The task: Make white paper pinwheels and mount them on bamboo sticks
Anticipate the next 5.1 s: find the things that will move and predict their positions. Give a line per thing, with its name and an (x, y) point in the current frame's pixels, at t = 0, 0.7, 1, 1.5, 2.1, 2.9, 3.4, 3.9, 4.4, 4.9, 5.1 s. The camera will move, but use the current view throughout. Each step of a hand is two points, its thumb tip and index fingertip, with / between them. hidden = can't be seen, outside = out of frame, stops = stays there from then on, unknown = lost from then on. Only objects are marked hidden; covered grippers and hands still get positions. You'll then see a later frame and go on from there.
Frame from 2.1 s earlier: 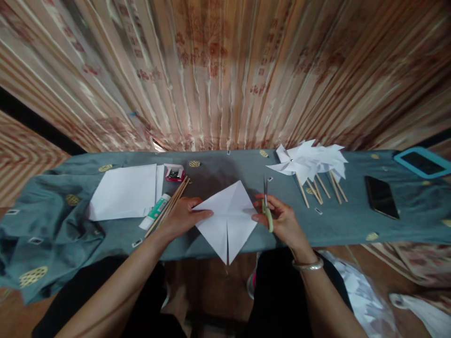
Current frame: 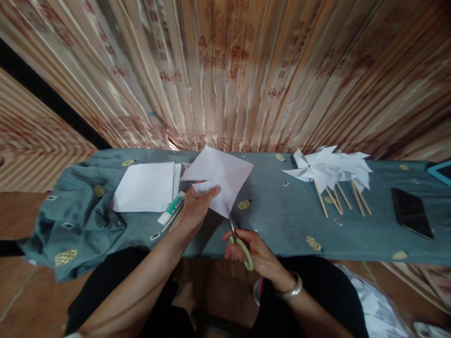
slit white paper square: (221, 178) (221, 178) (220, 177) (221, 177) (220, 178) (227, 185) (229, 187) (228, 186) (229, 188) stops
green-handled scissors: (235, 238) (234, 234) (237, 233) (237, 232) (236, 232) (239, 230) stops
left hand: (222, 187)/(215, 183) (222, 189)/(216, 184) (223, 192)/(219, 186) (221, 192)/(217, 186) (221, 193)/(218, 186) (228, 200)/(224, 190) (230, 203)/(225, 194) (229, 203)/(223, 190) (230, 205)/(226, 197) (231, 207)/(226, 201) (231, 207)/(227, 201)
right hand: (224, 249)/(224, 245) (223, 245)/(223, 241) (227, 241)/(228, 240) (227, 241)/(228, 239) (225, 242)/(228, 238) (229, 240)/(229, 234) (231, 238)/(228, 235) stops

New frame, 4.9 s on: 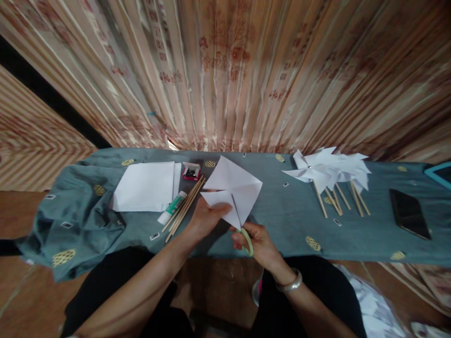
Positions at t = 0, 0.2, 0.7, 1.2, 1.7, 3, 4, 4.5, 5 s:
slit white paper square: (230, 190) (232, 189) (231, 189) (231, 189) (248, 217) (220, 175) stops
green-handled scissors: (241, 227) (241, 228) (241, 228) (293, 206) (281, 203) (245, 235) (244, 234) stops
left hand: (232, 206)/(227, 201) (232, 206)/(228, 200) (233, 206)/(226, 200) (227, 206)/(223, 193) (241, 216)/(241, 209) (211, 183)/(216, 179) stops
right hand: (230, 236)/(231, 235) (229, 235)/(231, 235) (230, 235)/(229, 235) (286, 211)/(278, 209) (267, 211)/(266, 204) (241, 243)/(231, 242) (237, 241)/(230, 240) (235, 243)/(231, 240) (232, 242)/(232, 238)

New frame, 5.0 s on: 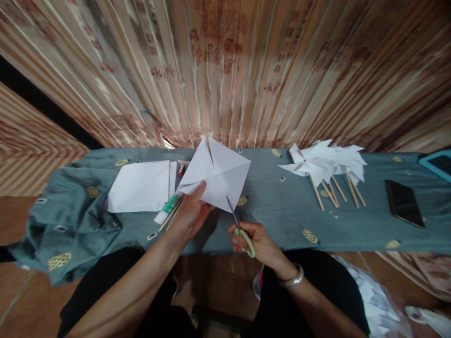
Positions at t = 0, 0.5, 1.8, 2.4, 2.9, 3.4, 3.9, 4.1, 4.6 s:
slit white paper square: (215, 174) (221, 175) (225, 181) stops
left hand: (206, 183)/(209, 178) (214, 186)/(214, 177) (218, 189)/(220, 182) (219, 192)/(221, 184) (219, 192)/(220, 185) (219, 193)/(222, 186) (218, 193)/(219, 183) (216, 193)/(216, 184) (214, 186)/(216, 178)
right hand: (228, 239)/(229, 236) (231, 237)/(229, 233) (229, 236)/(230, 231) (231, 236)/(230, 231) (235, 233)/(228, 226) (232, 233)/(227, 225) (229, 235)/(229, 227) (231, 234)/(226, 228) (236, 234)/(227, 233)

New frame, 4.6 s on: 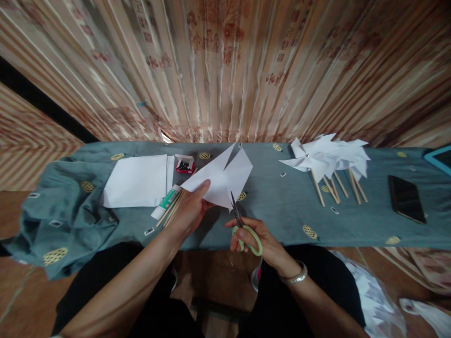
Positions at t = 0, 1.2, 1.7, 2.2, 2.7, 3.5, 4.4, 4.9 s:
slit white paper square: (223, 176) (228, 178) (228, 180) (228, 180) (227, 182) (236, 208) (206, 173) (208, 172)
green-handled scissors: (240, 223) (238, 219) (238, 218) (238, 219) (239, 223) (274, 197) (249, 210) (236, 226)
left hand: (212, 181)/(214, 173) (216, 191)/(218, 188) (215, 191)/(218, 186) (214, 190)/(216, 185) (214, 189)/(219, 183) (227, 200)/(226, 199) (215, 185)/(208, 175) (218, 188)/(212, 185)
right hand: (234, 230)/(225, 229) (228, 230)/(228, 225) (226, 231)/(229, 227) (227, 231)/(229, 228) (228, 229)/(228, 232) (257, 209)/(260, 196) (238, 217)/(235, 213) (227, 236)/(226, 235)

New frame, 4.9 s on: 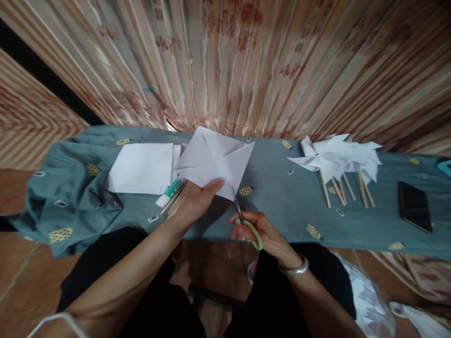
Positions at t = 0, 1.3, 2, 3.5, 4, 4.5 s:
slit white paper square: (216, 162) (217, 163) hidden (226, 170) (226, 169) (230, 174)

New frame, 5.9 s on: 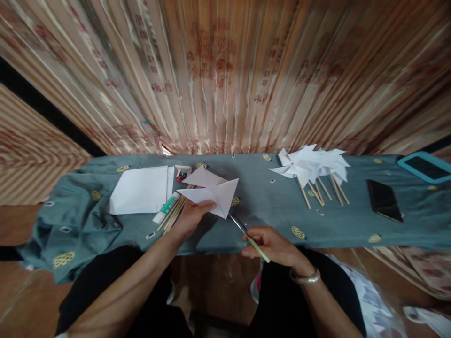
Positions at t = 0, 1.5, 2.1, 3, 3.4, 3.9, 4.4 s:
slit white paper square: (211, 191) (209, 204) stops
green-handled scissors: (248, 238) (268, 198) stops
green and white glue stick: (166, 208) (166, 208) (166, 208) (166, 208) (176, 204) (192, 198) (221, 201)
left hand: (217, 203)/(212, 193) (210, 224)/(216, 211) (215, 228)/(218, 211) (198, 216)/(204, 194) (142, 184)/(132, 165) (166, 193)/(176, 186) (213, 213)/(217, 209)
right hand: (241, 253)/(244, 248) (224, 215)/(220, 203) (229, 213)/(229, 200) (195, 193)/(190, 187) (159, 214)/(159, 215) (185, 205)/(187, 196) (217, 203)/(217, 198)

